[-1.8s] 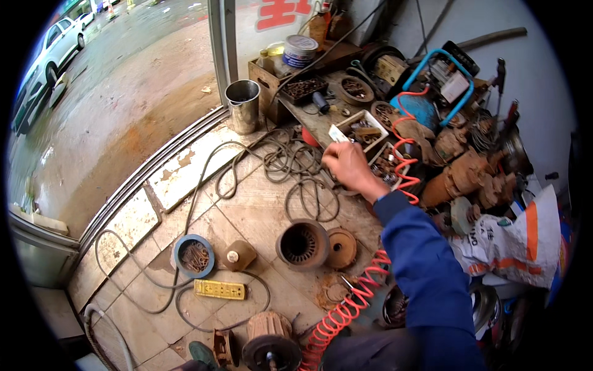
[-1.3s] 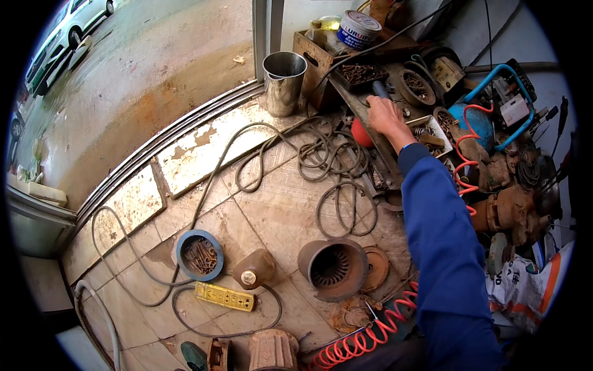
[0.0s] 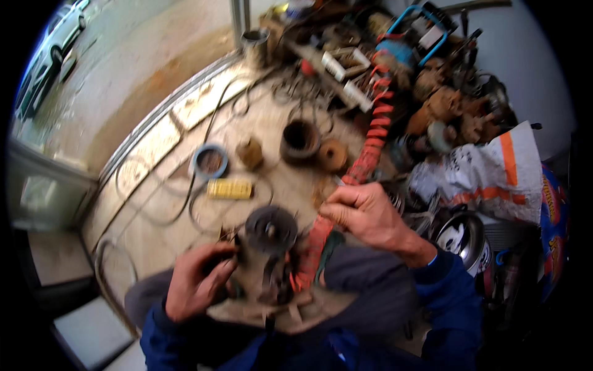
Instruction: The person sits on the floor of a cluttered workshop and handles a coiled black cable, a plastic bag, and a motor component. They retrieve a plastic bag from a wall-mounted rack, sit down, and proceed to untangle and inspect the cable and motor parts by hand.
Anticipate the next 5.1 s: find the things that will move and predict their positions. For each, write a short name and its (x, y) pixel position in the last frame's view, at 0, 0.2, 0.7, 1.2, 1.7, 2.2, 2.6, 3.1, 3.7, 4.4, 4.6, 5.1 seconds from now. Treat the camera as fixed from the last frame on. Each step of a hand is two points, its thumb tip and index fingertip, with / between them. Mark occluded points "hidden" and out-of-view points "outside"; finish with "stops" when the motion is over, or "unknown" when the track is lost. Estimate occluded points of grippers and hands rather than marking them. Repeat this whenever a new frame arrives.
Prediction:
thin black cable loop: (315, 206) (272, 300) (277, 287) (278, 284) (281, 285) (284, 283) (288, 278) (280, 282) (286, 284) (289, 284) (289, 282) (285, 272)
left hand: (233, 264)/(235, 253) (264, 305)/(258, 278) (268, 285)/(275, 285) (273, 303)/(265, 304) (279, 293)/(269, 297) (284, 289)/(283, 293) (274, 280)/(273, 282) (280, 288)/(273, 291) (286, 294)/(286, 290) (287, 298)/(288, 294) (292, 300)/(293, 291) (278, 282)/(281, 280)
right hand: (323, 211)/(327, 215) (282, 302)/(281, 303) (289, 286)/(285, 287) (297, 285)/(295, 282) (293, 281)/(299, 276) (292, 283)/(298, 279) (305, 277)/(308, 271) (289, 285)/(288, 280) (300, 282)/(298, 277) (308, 282)/(310, 276) (301, 284)/(303, 278) (303, 266)/(304, 261)

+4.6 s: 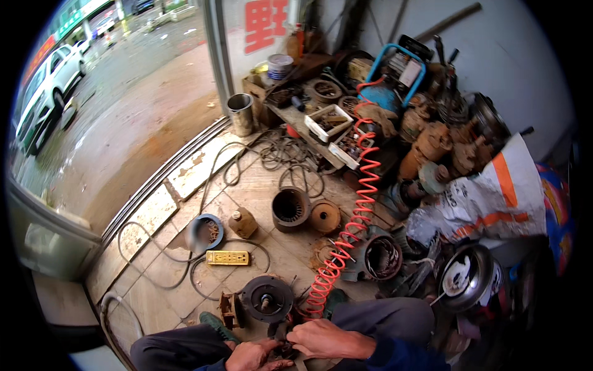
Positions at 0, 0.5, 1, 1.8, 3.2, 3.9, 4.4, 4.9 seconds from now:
thin black cable loop: (283, 344) (277, 336) (263, 337) hidden hidden hidden (252, 332) (258, 327)
left hand: (285, 360)/(286, 351) (272, 345)/(274, 343) (271, 341)/(272, 342) (211, 340)/(205, 332) (219, 356)/(218, 352) (247, 342)/(241, 339) (246, 339)/(244, 344) (254, 343)/(259, 339)
right hand: (294, 345)/(297, 340) (295, 330)/(295, 326) (281, 342)/(281, 335) (241, 346)/(242, 332) (234, 361)/(234, 357) (261, 350)/(263, 346) (268, 340)/(271, 338) (275, 334)/(277, 330)

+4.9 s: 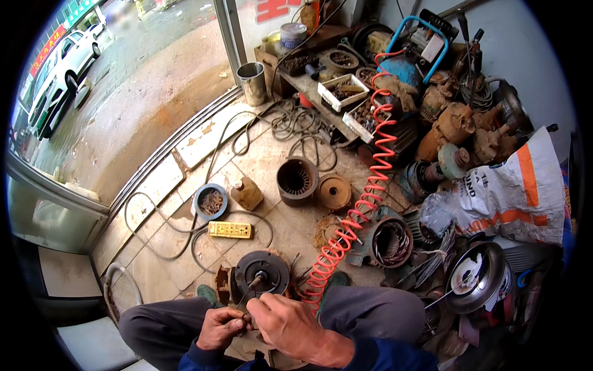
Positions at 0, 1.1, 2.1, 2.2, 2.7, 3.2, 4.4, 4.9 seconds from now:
thin black cable loop: (245, 306) (227, 292) (221, 251) (220, 253) (221, 264) (219, 267) (235, 258) (258, 273)
left hand: (240, 322)/(246, 319) (210, 307)/(222, 304) (209, 253)/(218, 267) (204, 248)/(213, 261) (209, 261)/(211, 275) (197, 267)/(206, 273) (205, 268)/(216, 255) (249, 281)/(247, 282)
right hand: (259, 316)/(261, 313) (246, 290)/(246, 281) (223, 264)/(225, 263) (229, 258)/(227, 260) (225, 266)/(231, 274) (239, 270)/(229, 267) (255, 265)/(254, 263) (268, 274)/(269, 274)

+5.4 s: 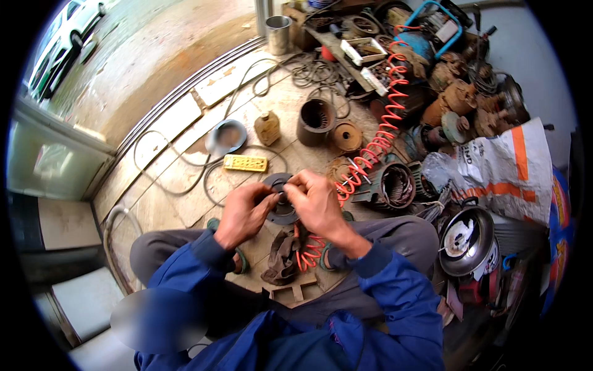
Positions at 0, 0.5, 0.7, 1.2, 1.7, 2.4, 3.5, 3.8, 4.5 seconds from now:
thin black cable loop: (281, 190) (252, 201) (273, 216) (268, 186) (273, 183) (246, 175) hidden hidden hidden
left hand: (276, 198)/(274, 195) (271, 249)/(276, 240) (266, 211)/(273, 206) (244, 186)/(248, 174) (254, 184)/(258, 189) (244, 176)/(245, 169) (247, 184)/(249, 177) (250, 211)/(255, 196) (231, 181)/(231, 173)
right hand: (289, 186)/(292, 184) (276, 249)/(268, 198) (277, 232)/(274, 207) (285, 192)/(287, 187) (290, 188)/(292, 185) (366, 153)/(370, 151) (326, 138)/(332, 128) (332, 183)/(337, 169) (338, 208)/(340, 198)

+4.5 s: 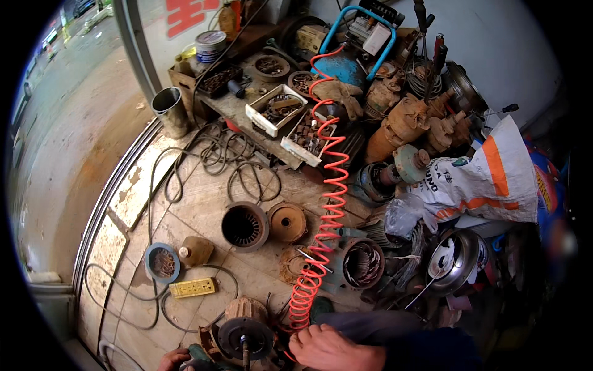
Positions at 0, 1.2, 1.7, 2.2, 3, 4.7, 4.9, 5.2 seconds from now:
right hand: (306, 350)/(303, 339) outside unknown

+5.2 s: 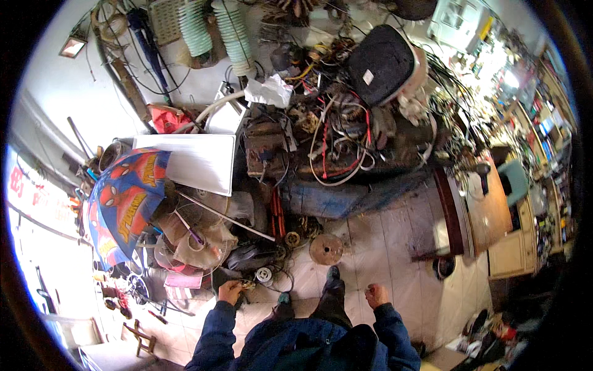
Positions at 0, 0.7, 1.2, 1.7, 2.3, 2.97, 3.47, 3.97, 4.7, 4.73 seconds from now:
strung stack of pale green plastic pieces: (196, 30) (196, 30) (196, 30) (196, 30) (198, 28) (197, 25) (204, 17) (204, 29) stops
left hand: (239, 286)/(239, 285) (210, 256)/(215, 254) (189, 71)/(191, 72) (182, 3)/(179, 4) outside outside outside outside outside outside
right hand: (364, 291)/(368, 288) (246, 141)/(254, 119) (253, 134)/(261, 116) (254, 141)/(261, 120) (255, 141)/(261, 122) (253, 143)/(260, 122) (253, 142)/(261, 122) (253, 142)/(260, 122) (255, 146)/(262, 125) (255, 146)/(262, 125)

